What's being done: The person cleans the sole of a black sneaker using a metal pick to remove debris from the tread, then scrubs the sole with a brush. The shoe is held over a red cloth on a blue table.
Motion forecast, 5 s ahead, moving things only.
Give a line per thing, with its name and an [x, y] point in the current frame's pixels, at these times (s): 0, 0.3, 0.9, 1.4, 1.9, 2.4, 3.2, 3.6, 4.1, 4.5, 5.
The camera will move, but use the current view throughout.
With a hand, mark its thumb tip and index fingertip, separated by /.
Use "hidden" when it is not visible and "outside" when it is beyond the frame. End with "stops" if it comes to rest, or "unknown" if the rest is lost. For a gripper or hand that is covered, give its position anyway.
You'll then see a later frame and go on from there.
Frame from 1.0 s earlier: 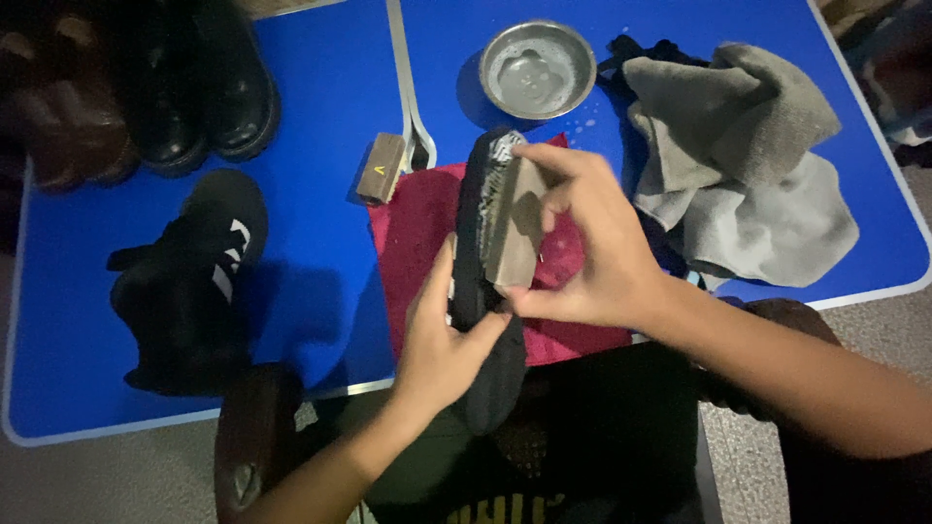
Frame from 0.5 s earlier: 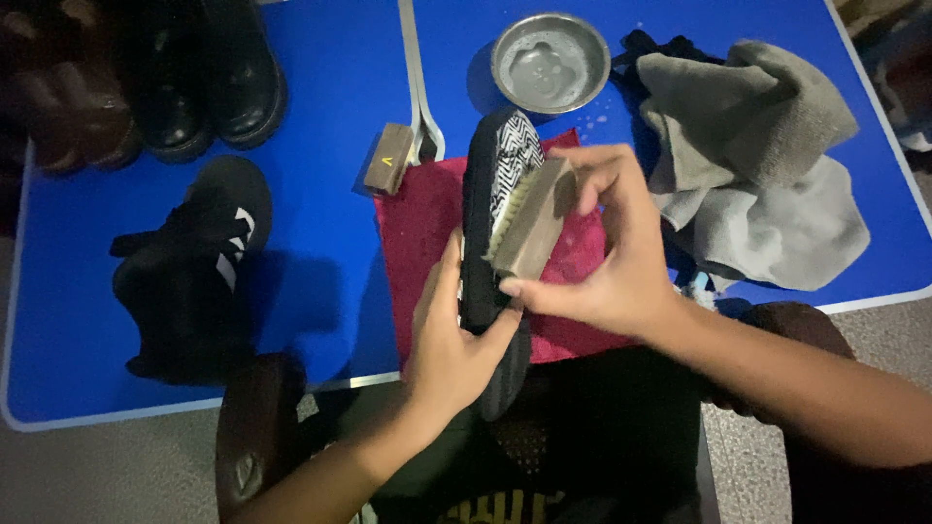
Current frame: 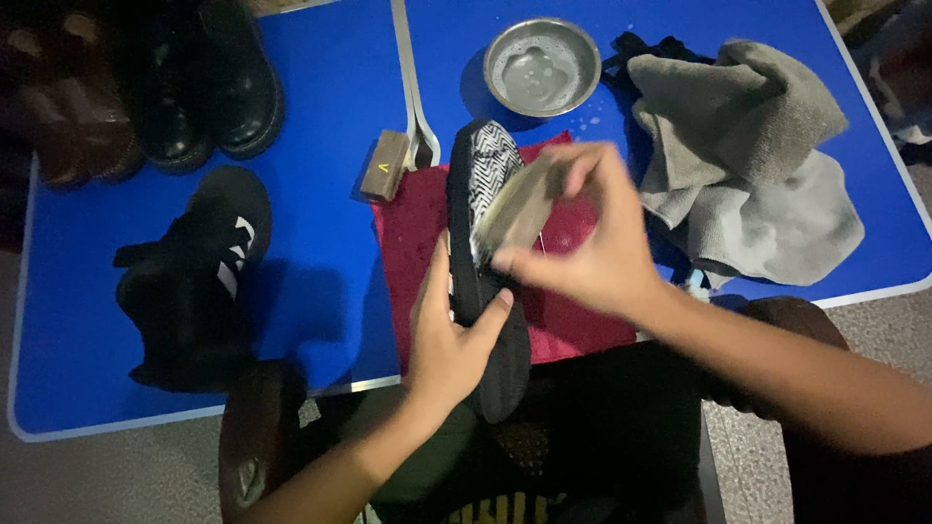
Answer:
wooden scrub brush with pale bristles: [517, 211] [506, 222] [499, 237] [513, 214] [528, 185] [515, 204] [522, 181] [499, 223] [525, 182] [517, 185] [504, 206]
right hand: [498, 258]/[567, 198] [494, 267]/[561, 205] [489, 282]/[552, 214] [493, 259]/[561, 201] [500, 238]/[572, 185] [491, 252]/[558, 191] [500, 236]/[562, 181] [491, 266]/[554, 201] [501, 234]/[574, 173] [504, 228]/[568, 171] [499, 248]/[564, 186]

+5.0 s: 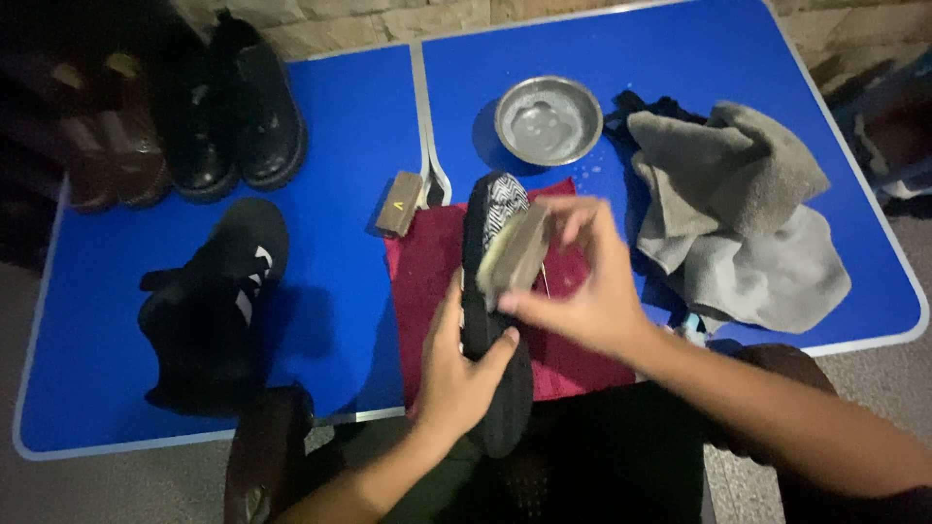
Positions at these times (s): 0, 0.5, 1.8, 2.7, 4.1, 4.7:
black sneaker with black-and-white patterned sole: [492, 313] [500, 314] [508, 314] [514, 319] [519, 318] [517, 327]
wooden scrub brush with pale bristles: [514, 253] [546, 210] [556, 194] [580, 189] [581, 187] [583, 181]
left hand: [512, 333]/[468, 270] [514, 337]/[467, 272] [521, 348]/[476, 282] [525, 356]/[487, 283] stops
right hand: [508, 291]/[570, 238] [524, 249]/[590, 210] [539, 232]/[605, 193] [562, 220]/[631, 184] [575, 206]/[639, 179] [570, 206]/[631, 177]

